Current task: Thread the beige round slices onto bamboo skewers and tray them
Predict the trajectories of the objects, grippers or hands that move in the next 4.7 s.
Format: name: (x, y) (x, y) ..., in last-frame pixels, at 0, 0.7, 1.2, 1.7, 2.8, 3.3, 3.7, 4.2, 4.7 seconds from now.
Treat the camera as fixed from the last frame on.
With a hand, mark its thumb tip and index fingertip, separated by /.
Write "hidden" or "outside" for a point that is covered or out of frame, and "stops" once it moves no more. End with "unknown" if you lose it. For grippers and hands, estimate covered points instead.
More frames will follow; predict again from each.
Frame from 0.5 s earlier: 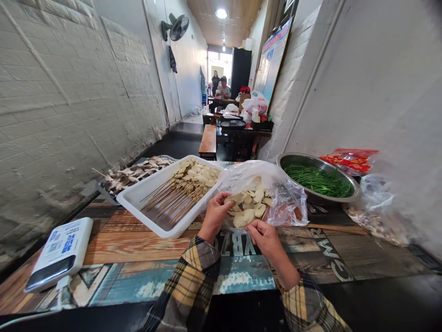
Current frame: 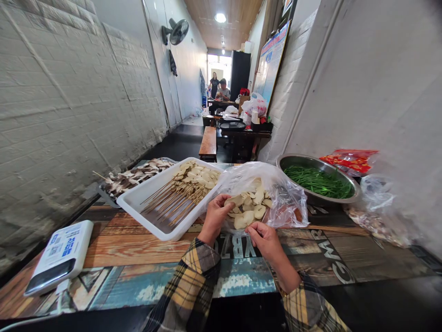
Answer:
left hand: (236, 204)/(232, 200) (238, 204)/(237, 203) (235, 202)/(234, 201) (237, 203)/(235, 202) (238, 205)/(235, 204) (238, 204)/(236, 204) (239, 204)/(237, 205) (243, 203)/(242, 203) (246, 207)/(242, 207)

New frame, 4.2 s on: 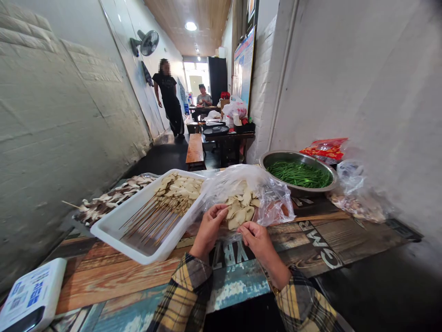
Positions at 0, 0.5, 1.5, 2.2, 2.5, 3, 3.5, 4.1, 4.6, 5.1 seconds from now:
bamboo skewer with beige slices: (238, 222) (236, 224) (255, 217) (275, 217) (277, 217) (282, 218) (293, 216) (297, 215) (288, 218) (286, 217)
left hand: (229, 210)/(228, 210) (231, 214)/(229, 214) (252, 207)/(252, 210) (275, 206)/(272, 210) (277, 207)/(274, 213) (280, 208)/(278, 209) (257, 199)/(255, 197) (270, 222)/(273, 224) (257, 205)/(259, 206) (250, 199)/(248, 199)
right hand: (240, 226)/(238, 234) (239, 226)/(237, 234) (260, 224)/(256, 230) (280, 230)/(275, 237) (282, 231)/(276, 238) (285, 230)/(279, 236) (296, 226)/(288, 229) (299, 225)/(290, 228) (292, 228)/(284, 232) (289, 228)/(281, 233)

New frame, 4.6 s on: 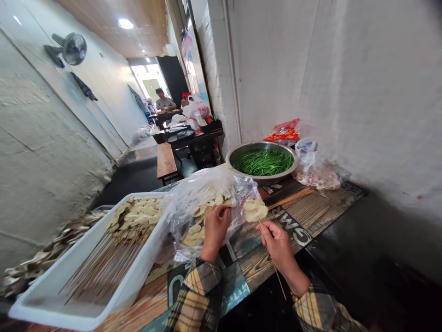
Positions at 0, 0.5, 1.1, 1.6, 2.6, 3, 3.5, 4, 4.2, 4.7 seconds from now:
bamboo skewer with beige slices: (257, 215) (256, 214) (256, 214) (256, 216) (238, 232) stops
left hand: (228, 210)/(231, 211) (222, 205)/(220, 205) (218, 205)/(219, 207) (215, 219)/(219, 217) (223, 214)/(222, 214) stops
right hand: (261, 224)/(256, 230) (259, 225)/(255, 232) (259, 225)/(255, 232) (259, 227)/(255, 233) (245, 241)/(242, 251) stops

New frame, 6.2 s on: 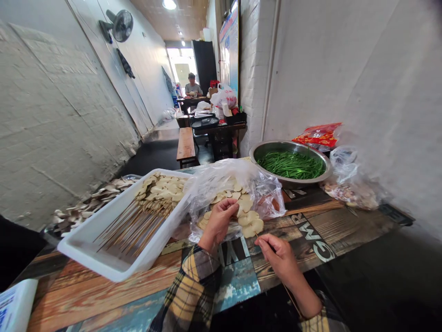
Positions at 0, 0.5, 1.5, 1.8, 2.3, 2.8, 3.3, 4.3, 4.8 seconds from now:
bamboo skewer with beige slices: (253, 228) (253, 227) (253, 226) (254, 225) (253, 224) (254, 223) (254, 224) (255, 222) (247, 220)
beige round slice: (235, 206) (235, 205) (239, 205) (239, 206) (241, 207) (245, 206) (244, 208) (246, 207) (239, 205)
right hand: (259, 240)/(255, 246) (260, 240)/(255, 246) (261, 237)/(256, 246) (261, 238)/(256, 244) (261, 237)/(256, 244) (261, 237)/(256, 243) (260, 237)/(256, 245) (261, 236)/(256, 242) (253, 232)/(248, 242)

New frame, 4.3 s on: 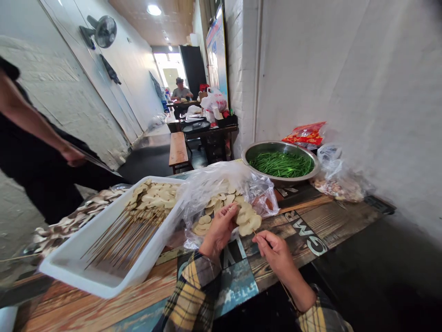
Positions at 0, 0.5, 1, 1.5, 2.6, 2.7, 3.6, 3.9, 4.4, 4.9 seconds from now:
bamboo skewer with beige slices: (250, 223) (242, 222) (229, 217) (220, 211) (225, 213) (225, 213) (225, 210) (221, 214) (218, 219) (222, 213)
beige round slice: (240, 209) (233, 207) (222, 205) (209, 203) (216, 204) (216, 204) (219, 203) (217, 206) (214, 212) (217, 206)
left hand: (239, 208)/(241, 207) (236, 208)/(236, 214) (223, 203)/(225, 209) (204, 201)/(210, 201) (216, 203)/(214, 201) (217, 203)/(215, 201) (222, 204)/(222, 203) (203, 200)/(205, 196) (204, 202)/(205, 203) (206, 201)/(210, 203)
right hand: (257, 236)/(252, 244) (248, 234)/(245, 244) (233, 224)/(232, 233) (224, 218)/(223, 226) (224, 221)/(225, 229) (225, 220)/(225, 229) (228, 217)/(228, 226) (225, 222)/(225, 231) (222, 226)/(224, 235) (225, 221)/(225, 229)

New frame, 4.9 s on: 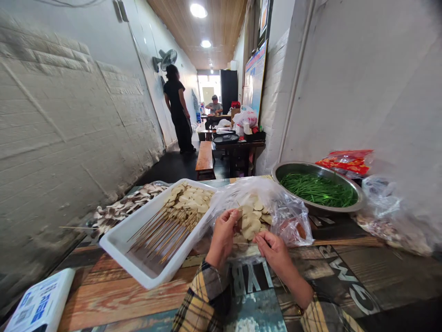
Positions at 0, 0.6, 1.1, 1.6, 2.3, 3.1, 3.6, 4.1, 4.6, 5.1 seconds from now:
bamboo skewer with beige slices: (251, 227) (251, 224) (265, 213) (269, 211) (266, 214) (268, 213) (272, 210) (277, 211) stops
beige round slice: (247, 218) (247, 215) (260, 202) (266, 200) (262, 202) (264, 203) (271, 199) (277, 201) stops
left hand: (241, 211)/(241, 214) (241, 212)/(241, 214) (242, 212)/(241, 209) (243, 227)/(239, 228) (239, 226)/(241, 229) (243, 222)/(243, 224) (256, 225)/(251, 228) (268, 238)/(262, 229) (267, 233)/(264, 233) (249, 217)/(247, 221)
right hand: (255, 235)/(253, 245) (256, 234)/(253, 243) (271, 224)/(266, 230) (275, 221)/(270, 227) (270, 224)/(264, 230) (272, 223)/(268, 230) (275, 220)/(270, 227) (273, 221)/(274, 226) stops

